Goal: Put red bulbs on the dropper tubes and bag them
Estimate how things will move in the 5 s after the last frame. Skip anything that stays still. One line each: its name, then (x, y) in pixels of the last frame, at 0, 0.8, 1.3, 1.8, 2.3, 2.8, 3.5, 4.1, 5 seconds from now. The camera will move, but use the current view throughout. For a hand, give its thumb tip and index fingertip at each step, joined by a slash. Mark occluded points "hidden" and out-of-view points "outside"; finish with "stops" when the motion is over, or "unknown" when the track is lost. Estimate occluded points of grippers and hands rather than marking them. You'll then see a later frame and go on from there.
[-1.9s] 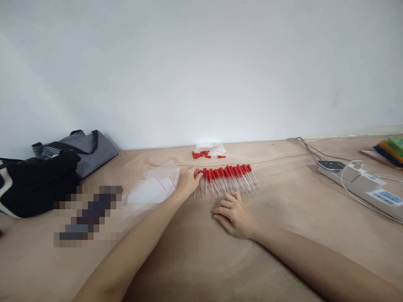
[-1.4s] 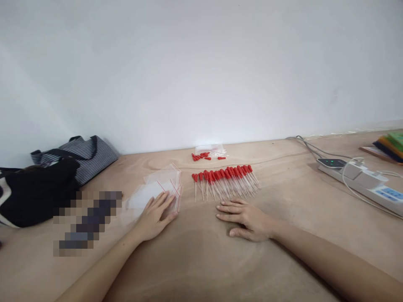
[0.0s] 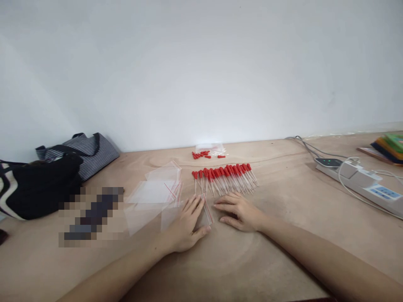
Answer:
clear zip bag: (184, 216) (190, 218) (191, 219) (193, 218) (194, 218) (194, 217) (194, 218) (196, 217) (208, 212)
dropper with red bulb: hidden hidden hidden hidden hidden hidden (230, 191) (213, 210) (210, 212)
left hand: (210, 229)/(208, 201) (212, 232)/(210, 203) (212, 232)/(211, 202) (210, 237)/(209, 200) (211, 232)/(210, 201) (211, 232)/(210, 201) (212, 232)/(209, 199) (213, 232)/(211, 196) (209, 226)/(217, 209)
right hand: (222, 223)/(213, 209) (221, 230)/(213, 219) (221, 244)/(207, 222) (225, 253)/(207, 234) (224, 184)/(228, 187) (221, 179)/(223, 179) (225, 194)/(233, 176) (220, 212)/(220, 209) (221, 212)/(219, 212)

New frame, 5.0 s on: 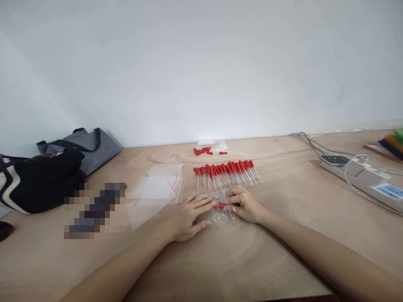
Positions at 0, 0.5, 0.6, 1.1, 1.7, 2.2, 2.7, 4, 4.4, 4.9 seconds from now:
dropper with red bulb: hidden hidden (234, 177) (228, 169) (240, 187) (234, 189) (220, 195) hidden hidden hidden
dropper with red bulb: hidden hidden hidden hidden hidden hidden hidden hidden (233, 175) (240, 186)
left hand: (211, 222)/(218, 205) (206, 213)/(215, 200) (206, 212)/(214, 199) (205, 213)/(214, 200) (207, 213)/(212, 197) (206, 214)/(210, 196) (205, 214)/(209, 195) (205, 211)/(211, 200) stops
right hand: (223, 208)/(220, 208) (232, 173)/(233, 175) (228, 172)/(232, 176) (227, 170)/(228, 174) (237, 184)/(242, 177) (234, 185)/(239, 181) (224, 197)/(228, 192) (232, 176)/(234, 178) (229, 173)/(231, 175) (240, 181)/(247, 167)

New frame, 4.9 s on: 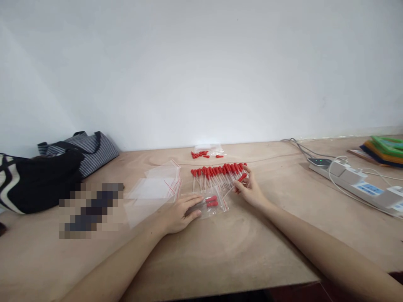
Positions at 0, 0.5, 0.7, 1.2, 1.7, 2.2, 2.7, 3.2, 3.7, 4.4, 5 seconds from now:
dropper with red bulb: (235, 185) (226, 191) (220, 195) (210, 201) hidden hidden hidden hidden hidden hidden hidden
dropper with red bulb: hidden hidden hidden hidden hidden (230, 172) (238, 177) (235, 188) (219, 207) (209, 211) hidden
right hand: (234, 181)/(241, 168) (229, 188)/(230, 187) (222, 196)/(224, 192) (215, 203)/(219, 200) (224, 181)/(225, 183) (226, 165)/(227, 165) (238, 165)/(237, 163) (242, 175)/(242, 175) (230, 206)/(229, 202) (220, 215)/(224, 208) (204, 171)/(209, 171)

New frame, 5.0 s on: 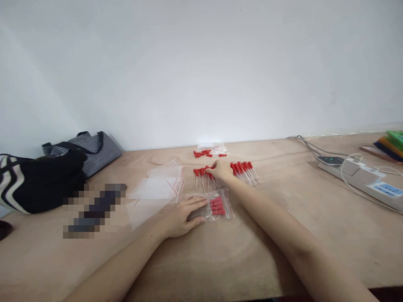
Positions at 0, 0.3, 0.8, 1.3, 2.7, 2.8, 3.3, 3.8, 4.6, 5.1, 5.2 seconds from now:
clear zip bag: (208, 207) (208, 208) (209, 208) (209, 209) (208, 210) (208, 209) (211, 213) (204, 213) (187, 206) (178, 192) (179, 192)
dropper with red bulb: (209, 178) (220, 170) (240, 185) (238, 187) (212, 201) hidden hidden hidden hidden hidden hidden
left hand: (204, 220)/(209, 202) (205, 221)/(210, 203) (206, 221)/(211, 202) (204, 221)/(209, 199) (206, 224)/(212, 201) (206, 223)/(213, 202) (206, 231)/(217, 213) (194, 215)/(201, 218) (171, 189)/(170, 195) (174, 180)/(174, 182) (179, 197)/(177, 193)
right hand: (206, 170)/(211, 170) (217, 161)/(219, 162) (248, 173)/(248, 173) (248, 175)/(250, 177) (222, 199)/(221, 195) (222, 199)/(222, 197) (231, 199)/(225, 198) (225, 205)/(221, 207) (212, 201)/(203, 202) (196, 201)/(194, 200) (197, 200)/(196, 199)

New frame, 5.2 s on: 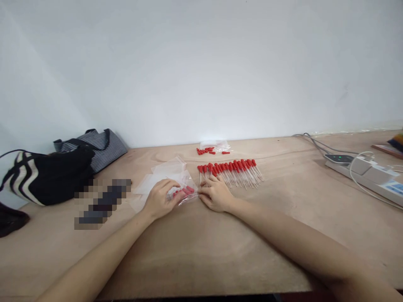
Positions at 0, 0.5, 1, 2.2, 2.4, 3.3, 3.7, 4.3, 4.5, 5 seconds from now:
clear zip bag: (183, 187) (191, 185) (190, 184) (192, 181) (192, 181) (188, 183) (236, 157) (267, 165) stops
clear zip bag: hidden hidden hidden hidden hidden hidden (166, 187) (166, 186) (166, 187) (187, 199)
left hand: (183, 192)/(180, 188) (185, 197)/(186, 201) (181, 196)/(184, 196) (191, 194)/(194, 195) (191, 194)/(194, 195) (175, 190)/(178, 177) (178, 194)/(178, 184) (174, 188)/(178, 186) (169, 186)/(175, 183) (198, 200)/(191, 184)
right hand: (200, 196)/(198, 194) (206, 196)/(204, 192) (199, 200)/(200, 194) (196, 191)/(199, 195) (196, 191)/(199, 196) (204, 185)/(199, 188) (252, 165)/(248, 163) (284, 174)/(278, 172) (273, 169)/(269, 168) (218, 180)/(220, 179)

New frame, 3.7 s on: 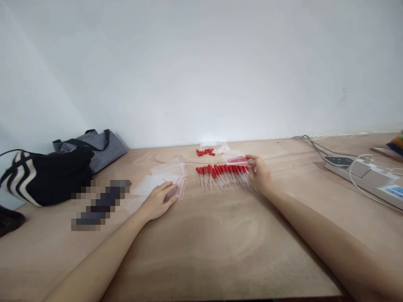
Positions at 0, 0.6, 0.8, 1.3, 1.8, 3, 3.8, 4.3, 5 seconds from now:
clear zip bag: (236, 159) (266, 167) stops
clear zip bag: (165, 188) (164, 188) (165, 189) (185, 200) (176, 220) (189, 214) (189, 214) (192, 208) (193, 207)
left hand: (176, 196)/(177, 186) (172, 189)/(176, 187) (168, 187)/(174, 185) (197, 202)/(190, 186) (189, 228)/(199, 206) (212, 238)/(210, 198) (212, 235)/(210, 197) (206, 219)/(209, 197) (208, 220)/(209, 195)
right hand: (251, 167)/(247, 165) (283, 176)/(277, 175) (273, 171)/(268, 170) (217, 181)/(219, 181) (215, 188)/(212, 188) (219, 221)/(214, 215) (217, 235)/(207, 222) (221, 231)/(206, 209) (206, 167)/(210, 168)

